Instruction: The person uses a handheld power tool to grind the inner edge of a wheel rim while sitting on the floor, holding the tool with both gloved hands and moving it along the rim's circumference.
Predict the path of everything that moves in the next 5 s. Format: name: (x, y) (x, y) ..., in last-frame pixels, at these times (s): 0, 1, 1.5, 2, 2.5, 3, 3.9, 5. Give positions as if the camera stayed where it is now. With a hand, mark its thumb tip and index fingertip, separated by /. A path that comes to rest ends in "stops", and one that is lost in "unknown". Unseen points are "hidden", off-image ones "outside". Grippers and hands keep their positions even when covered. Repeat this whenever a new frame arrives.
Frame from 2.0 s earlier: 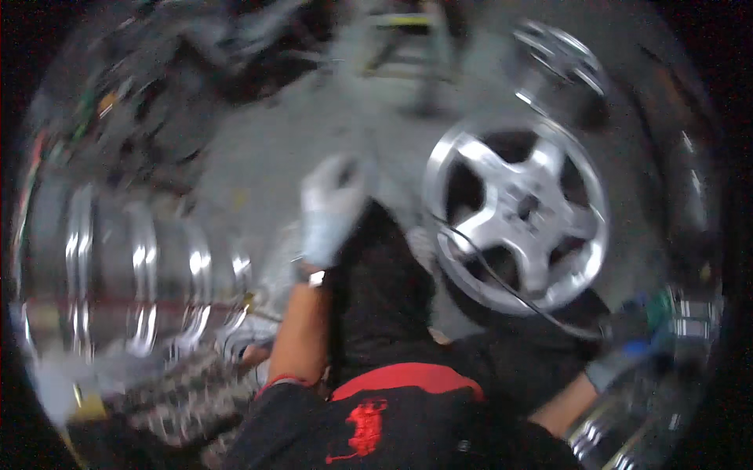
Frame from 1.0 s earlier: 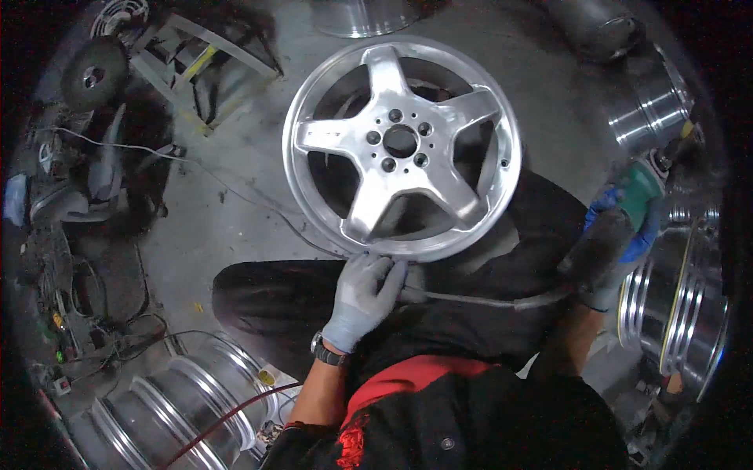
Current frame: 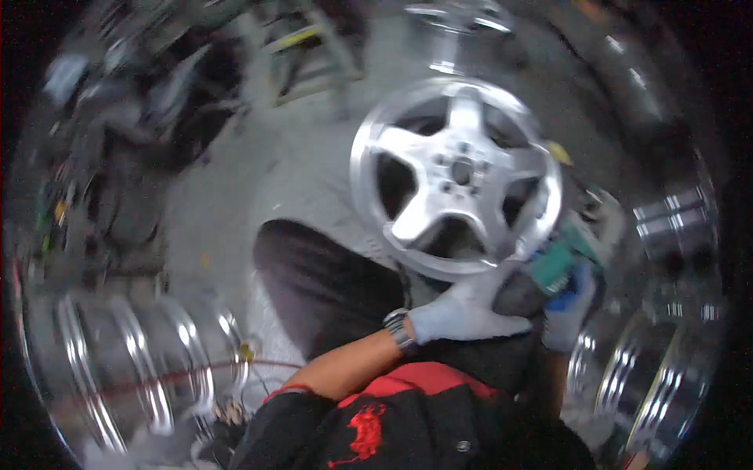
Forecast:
green angle grinder with sanding shaft: (558, 263) (547, 333) (542, 329) (538, 327) (535, 326) (532, 325) (539, 305) (532, 312)
left hand: (520, 325)/(518, 262) (486, 350)/(502, 326) (392, 154)/(411, 162) (374, 87)/(395, 96) (387, 123)/(402, 131) (381, 118)/(398, 133) (387, 124)/(403, 135) (352, 118)/(375, 131)
right hand: (582, 261)/(561, 241) (571, 350)/(566, 303) (570, 332)/(556, 294) (564, 325)/(555, 297) (552, 322)/(555, 297) (550, 317)/(550, 293) (557, 292)/(556, 274) (560, 301)/(551, 280)

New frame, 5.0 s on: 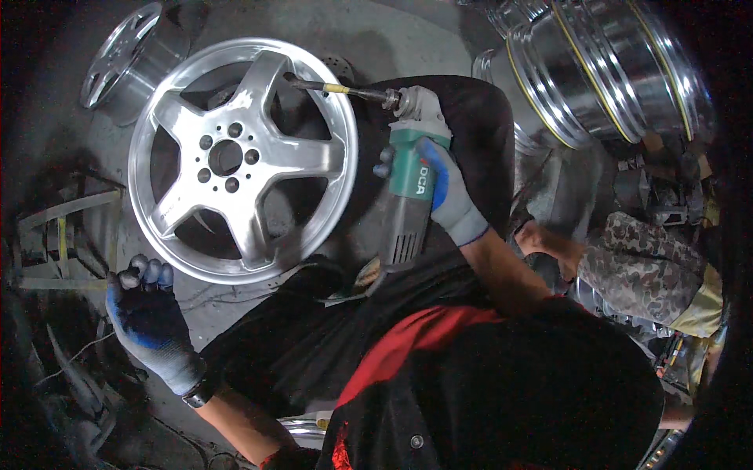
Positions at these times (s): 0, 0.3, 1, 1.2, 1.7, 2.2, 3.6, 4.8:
green angle grinder with sanding shaft: (413, 174) (416, 172) (424, 176) (418, 158) (420, 143) (419, 150) (410, 129) (386, 127)
left hand: (115, 289)/(129, 274) (115, 286)/(130, 276) (108, 314)/(121, 301) (112, 331)/(122, 322) (131, 377)/(124, 343) (125, 387)/(117, 357) (105, 266)/(117, 257) (164, 228)/(171, 233)
right hand: (422, 136)/(394, 130) (426, 132)/(397, 128) (443, 124)/(409, 122) (438, 116)/(401, 119) (443, 104)/(398, 111) (438, 102)/(388, 109) (436, 101)/(396, 95) (402, 99)/(380, 94)

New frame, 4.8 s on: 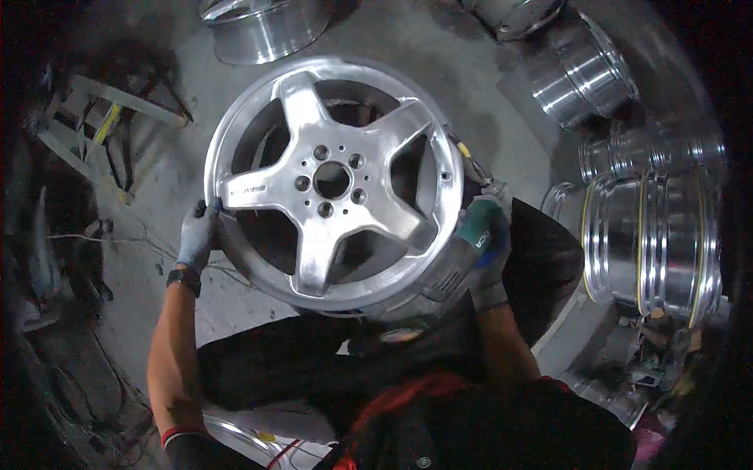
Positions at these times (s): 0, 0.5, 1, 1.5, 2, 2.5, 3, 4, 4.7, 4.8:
green angle grinder with sanding shaft: (476, 229) (468, 201) (471, 181) (508, 253) (557, 241) (506, 262) (503, 266) (503, 250) (493, 234) (492, 229)
left hand: (217, 196)/(218, 203) (213, 225)/(218, 229) (216, 241)/(224, 247) (476, 328)/(459, 246) (533, 295)/(526, 260) (510, 239)/(505, 231) (499, 238)/(502, 232) (497, 222)/(506, 217) (489, 206)/(501, 205) (482, 195)/(497, 196)
right hand: (501, 213)/(486, 198) (495, 178)/(473, 167) (493, 153)/(472, 146) (525, 244)/(504, 221) (598, 232)/(553, 196) (504, 261)/(524, 234) (492, 271)/(523, 244) (490, 250)/(516, 221) (487, 236)/(511, 205) (483, 232)/(507, 199)

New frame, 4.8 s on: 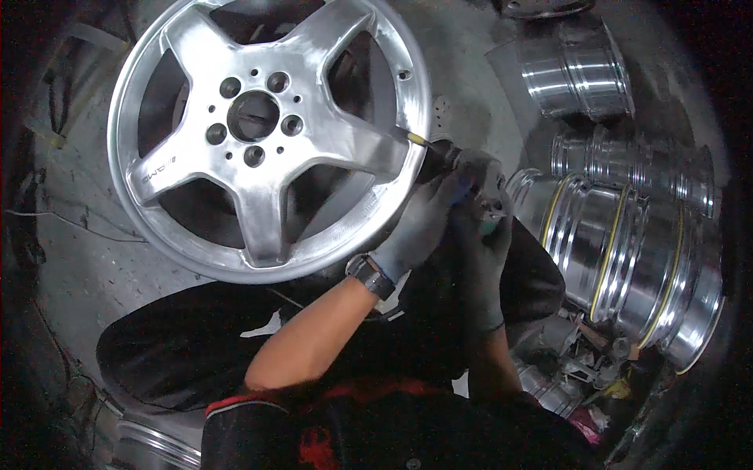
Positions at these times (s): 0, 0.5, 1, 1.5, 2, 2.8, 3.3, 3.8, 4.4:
green angle grinder with sanding shaft: (464, 211) (473, 239) (475, 227) (477, 232) (464, 255) (455, 258) (453, 258) (457, 242) (454, 263)
left hand: (463, 170)/(477, 173) (476, 203)/(480, 204) (482, 189)/(488, 186) (480, 204)/(486, 198) (468, 218)/(477, 214) (456, 227)/(462, 214) (456, 221)/(466, 227) (466, 196)/(476, 193) (454, 224)/(462, 214)
right hand: (452, 213)/(487, 180) (464, 241)/(500, 217) (471, 230)/(503, 202) (470, 236)/(498, 206) (455, 254)/(490, 224) (446, 260)/(484, 229) (449, 256)/(487, 226) (456, 233)/(491, 203) (449, 261)/(485, 229)

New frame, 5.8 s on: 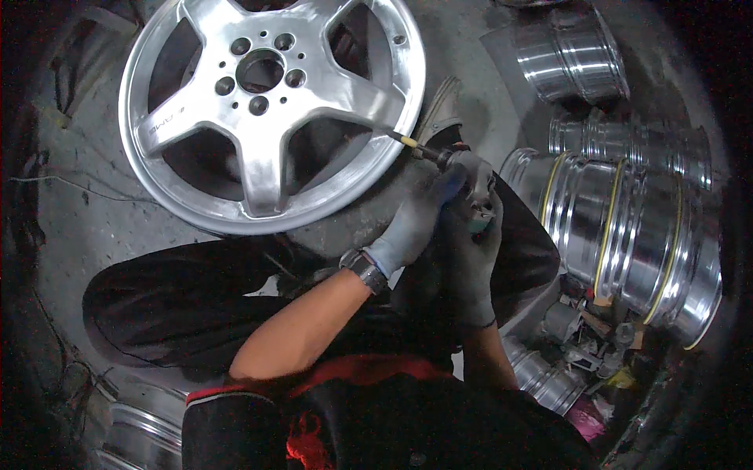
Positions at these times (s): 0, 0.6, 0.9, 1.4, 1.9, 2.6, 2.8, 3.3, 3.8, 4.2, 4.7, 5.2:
green angle grinder with sanding shaft: (453, 219) (462, 201) (498, 210) (446, 175) (445, 150) (467, 105) (469, 111) (550, 148) (495, 185) (487, 181) (489, 186) (495, 169)
left hand: (451, 168)/(462, 170) (453, 165)/(460, 157) (492, 182)/(493, 170) (130, 139)/(129, 155) (144, 144)/(152, 162) (174, 182)/(186, 188) (171, 181)/(182, 192) (300, 111)/(283, 101) (500, 130)/(505, 127) (497, 128)/(503, 118) (492, 122)/(507, 139) (497, 119)/(506, 109)
right hand: (443, 211)/(478, 180) (450, 197)/(477, 162) (517, 183)/(498, 157) (482, 160)/(453, 135) (482, 134)/(445, 120) (501, 85)/(467, 71) (508, 91)/(464, 75) (586, 117)/(542, 102) (513, 148)/(513, 137) (502, 144)/(512, 136) (508, 151)/(510, 136) (507, 131)/(512, 121)

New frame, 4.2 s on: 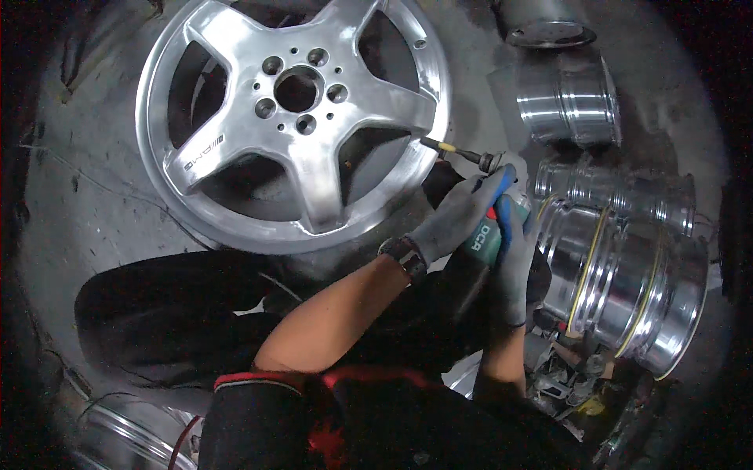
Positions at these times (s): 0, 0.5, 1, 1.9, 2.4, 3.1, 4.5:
green angle grinder with sanding shaft: (487, 229) (488, 233) (495, 218) (497, 202) (498, 198) (488, 200) (516, 192)
left hand: (506, 186)/(509, 173) (501, 178)/(509, 191) (505, 175)/(512, 164) (491, 138)/(508, 162) (488, 135)/(510, 158) (471, 144)/(488, 152) (506, 127)/(525, 144)
right hand: (506, 198)/(513, 187) (511, 205)/(511, 188) (513, 187)/(515, 174) (511, 160)/(508, 149) (506, 162)/(510, 148) (493, 165)/(499, 151) (523, 151)/(519, 140)

